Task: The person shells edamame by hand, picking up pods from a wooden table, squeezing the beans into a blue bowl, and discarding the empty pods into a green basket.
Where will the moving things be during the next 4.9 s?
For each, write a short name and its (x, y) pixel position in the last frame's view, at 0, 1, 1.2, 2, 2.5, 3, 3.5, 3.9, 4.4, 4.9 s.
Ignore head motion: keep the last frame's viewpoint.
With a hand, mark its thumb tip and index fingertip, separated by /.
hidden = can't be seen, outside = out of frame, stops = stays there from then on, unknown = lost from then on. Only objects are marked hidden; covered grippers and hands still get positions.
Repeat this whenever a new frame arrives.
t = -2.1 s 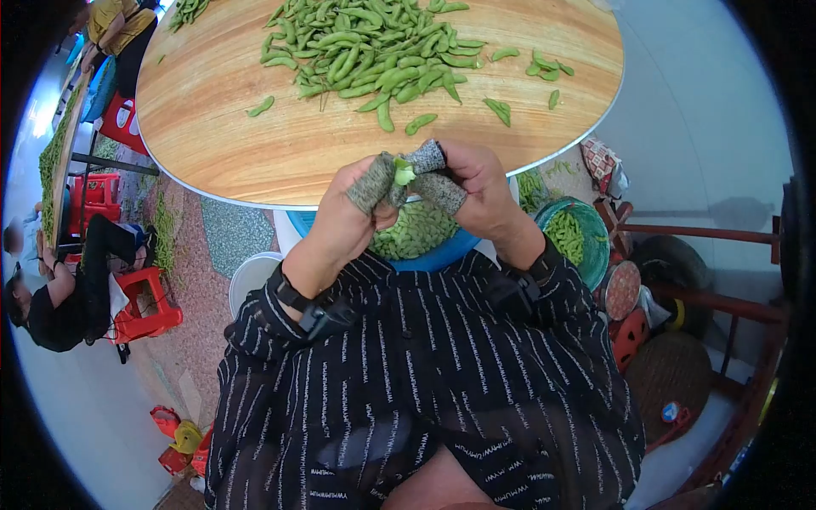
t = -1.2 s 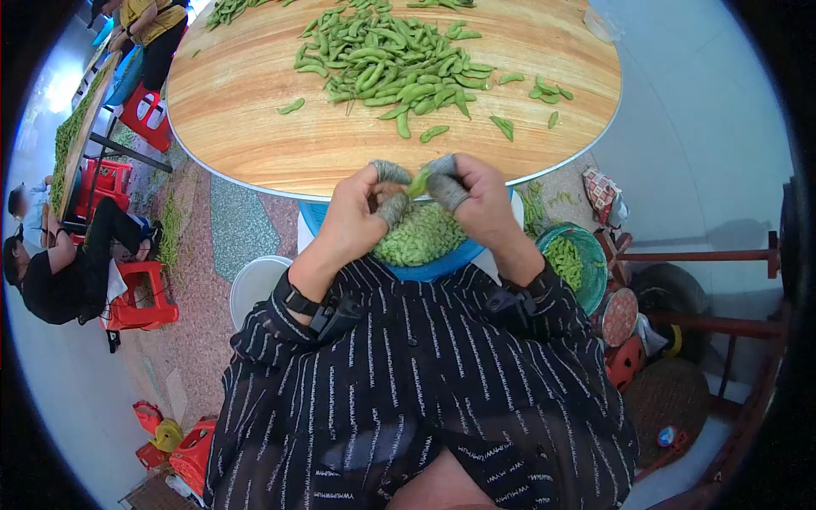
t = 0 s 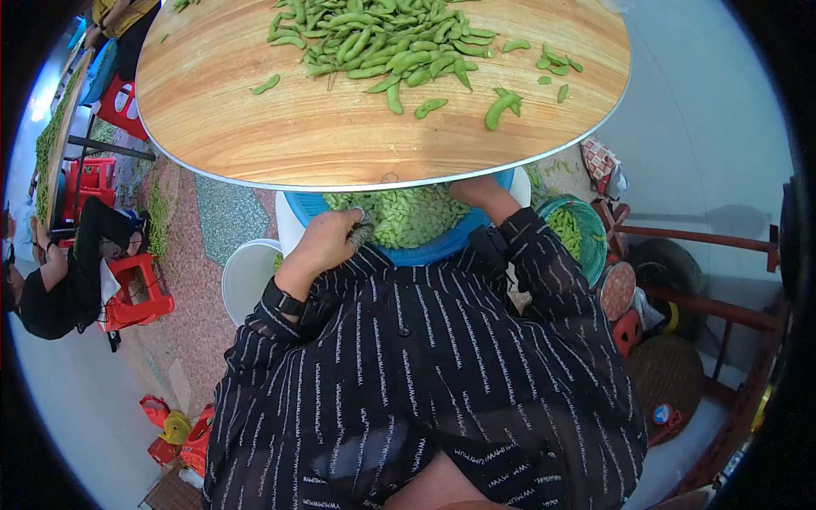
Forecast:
green edamame pod: (431, 107) (431, 107) (431, 107) (431, 107) (431, 107) (435, 104) (435, 99) (448, 121) (417, 123) (420, 118)
left hand: (362, 232)/(354, 226) (387, 243)/(382, 238) (386, 244)/(382, 238) (390, 211)/(392, 194) (412, 227)/(417, 215) (427, 112)/(414, 105) (427, 111)/(422, 114) (446, 134)/(439, 136) (407, 135)/(404, 137) (417, 145)/(403, 119)
right hand: (451, 180)/(441, 163) (448, 182)/(445, 158) (442, 188)/(439, 167) (554, 216)/(550, 208) (528, 106)/(534, 105) (524, 90)/(528, 77) (545, 64)/(540, 50) (459, 131)/(449, 111) (427, 138)/(416, 127) (433, 121)/(431, 118)

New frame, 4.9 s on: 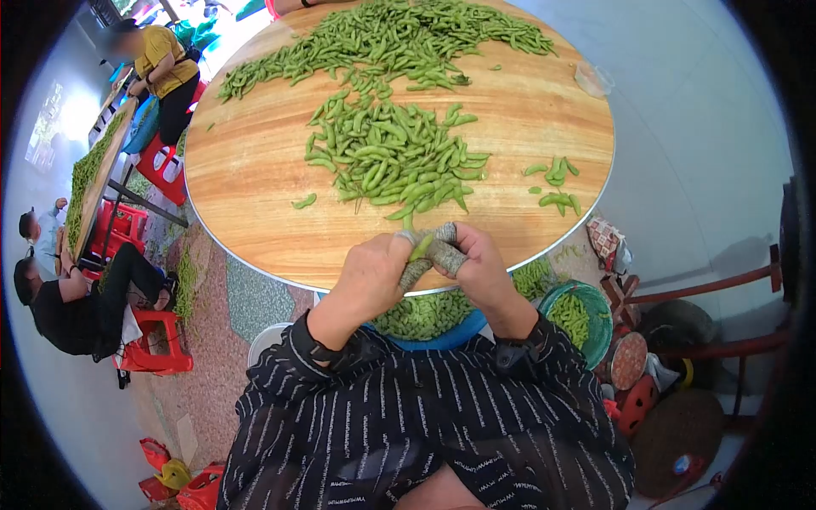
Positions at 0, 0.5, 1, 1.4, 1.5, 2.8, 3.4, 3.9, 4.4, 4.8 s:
green edamame pod: (422, 246) (417, 243) (404, 239) (407, 262) (414, 264) (502, 205) stops
green edamame pod: hidden hidden hidden hidden hidden hidden (395, 240) (393, 241) (396, 242) (412, 239)
left hand: (420, 267)/(410, 248) (411, 253)/(406, 248) (388, 231)/(396, 228) (390, 261)/(398, 247) (402, 271)/(409, 252) (409, 265)/(405, 245) (382, 251)/(384, 252) (388, 256)/(383, 250) (385, 246)/(394, 259) (409, 265)/(395, 249)
right hand: (430, 251)/(429, 249) (423, 260)/(420, 252) (410, 248)/(405, 230) (416, 270)/(412, 257) (425, 272)/(423, 260) (430, 264)/(433, 257) (413, 250)/(404, 248) (407, 250)/(400, 240) (403, 252)/(397, 248) (423, 250)/(416, 248)

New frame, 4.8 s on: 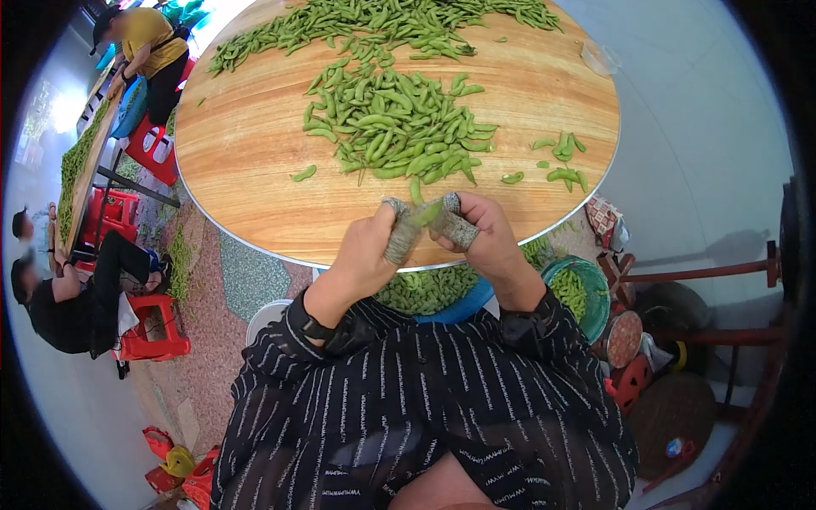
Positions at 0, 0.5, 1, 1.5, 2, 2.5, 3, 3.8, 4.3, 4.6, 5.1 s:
green edamame pod: (426, 213) (413, 219) (420, 215) (419, 219) (423, 225) (418, 232) (417, 231) (514, 128) stops
green edamame pod: (416, 191) (416, 191) (416, 191) (416, 191) (416, 191) (416, 191) (416, 191) (421, 207) (424, 218) (428, 220) (432, 221)
left hand: (420, 240)/(405, 223) (415, 241)/(405, 226) (414, 228)/(411, 226) (403, 202)/(413, 229) (420, 226)/(421, 223) (416, 233)/(419, 221) (411, 237)/(419, 225) (418, 197)/(396, 194) (415, 237)/(417, 238) (418, 237)/(417, 240) (419, 245)/(419, 236)
right hand: (437, 225)/(429, 222) (418, 227)/(413, 222) (421, 230)/(416, 225) (426, 231)/(427, 229) (434, 245)/(430, 239) (436, 250)/(437, 239) (434, 247)/(428, 242) (478, 220)/(473, 201) (439, 229)/(434, 225) (437, 234)/(432, 229) (433, 235)/(428, 231)

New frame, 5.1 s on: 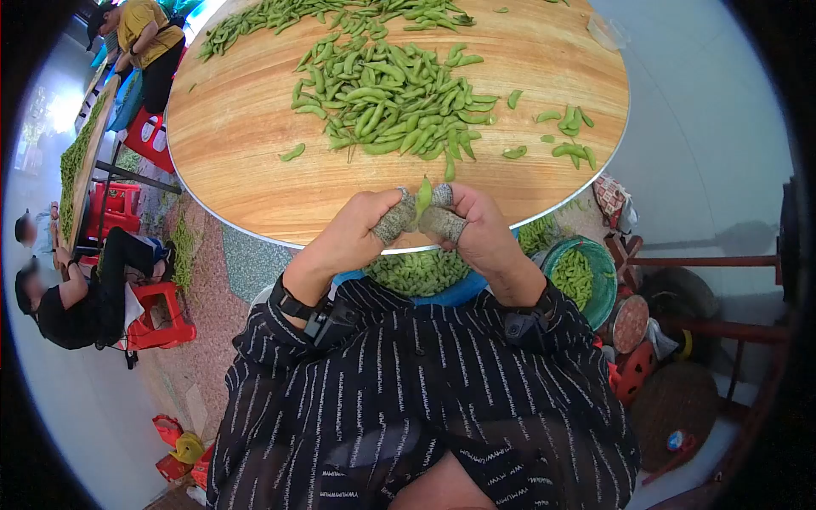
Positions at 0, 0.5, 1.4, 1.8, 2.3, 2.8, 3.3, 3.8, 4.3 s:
green edamame pod: (423, 199) (421, 194) (415, 198) (413, 208) (414, 218) (418, 221) (421, 216) (538, 133) (538, 133)
left hand: (409, 226)/(410, 216) (417, 222)/(409, 215) (414, 207)/(412, 206) (406, 206)/(413, 207) (407, 236)/(414, 227) (406, 234)/(421, 217) (410, 233)/(417, 217) (456, 180)/(438, 164) (431, 213)/(423, 194)
right hand: (424, 215)/(419, 210) (423, 216)/(422, 212) (427, 221)/(429, 218) (432, 205)/(428, 195) (425, 233)/(420, 217) (432, 234)/(439, 223) (442, 220)/(439, 207) (548, 172)/(542, 154) (461, 214)/(451, 211)

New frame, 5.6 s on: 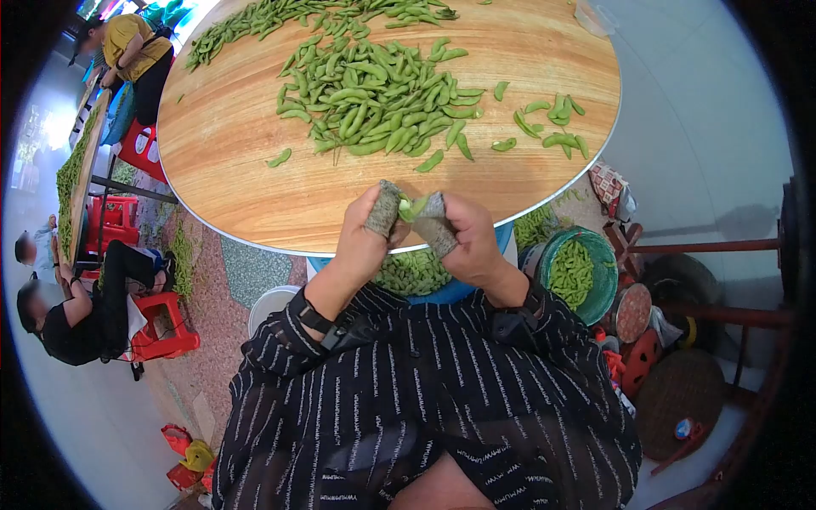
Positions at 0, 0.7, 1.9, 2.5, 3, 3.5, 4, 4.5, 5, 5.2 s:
green edamame pod: (412, 208) (411, 244) (513, 140) stops
green edamame pod: hidden hidden hidden (400, 173) (416, 185) (424, 184) (428, 188) (425, 191) (419, 202) (422, 200)
left hand: (396, 199)/(402, 208) (395, 246)/(409, 234) (422, 159)/(424, 151) (382, 185)/(380, 173) (399, 194)/(392, 179) (407, 202)/(404, 181) (408, 212)/(411, 197) (414, 222)/(414, 200) (405, 204)/(403, 201) (408, 219)/(400, 210)
right hand: (423, 222)/(422, 216) (439, 256)/(438, 240) (481, 198)/(480, 177) (430, 186)/(420, 172) (425, 199)/(416, 195) (430, 204)/(421, 196) (432, 208)/(428, 209) (431, 200)/(425, 194) (423, 218)/(420, 211) (428, 222)/(425, 213)

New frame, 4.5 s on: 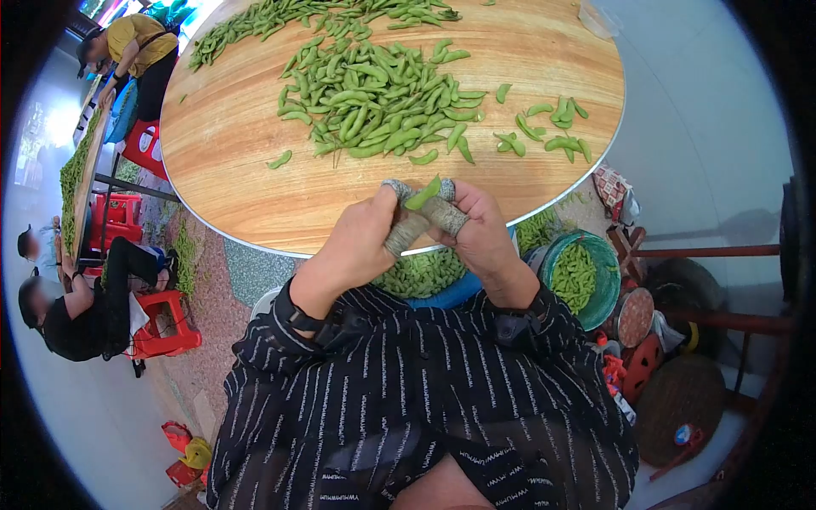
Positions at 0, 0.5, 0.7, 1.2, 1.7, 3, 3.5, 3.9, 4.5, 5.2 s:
green edamame pod: (422, 195) (416, 207) (420, 204) (504, 154) (529, 143) stops
green edamame pod: (425, 158) (425, 158) (425, 158) (425, 158) hidden (432, 202) (426, 208) (424, 202) (423, 210) (414, 218)
left hand: (412, 226)/(412, 204) (403, 209)/(401, 205) (407, 223)/(398, 214) (396, 226)/(405, 219) (439, 161)/(428, 149) (414, 223)/(423, 193) (424, 217)/(421, 211) (408, 195)/(418, 207) (420, 207)/(415, 216) (410, 198)/(413, 212)
right hand: (429, 204)/(423, 198) (421, 223)/(418, 216) (426, 227)/(423, 218) (504, 173)/(504, 159) (505, 189)/(507, 168) (436, 215)/(433, 212) (435, 223)/(429, 219) (433, 221)/(426, 213) (429, 218)/(424, 216) (433, 235)/(427, 225)

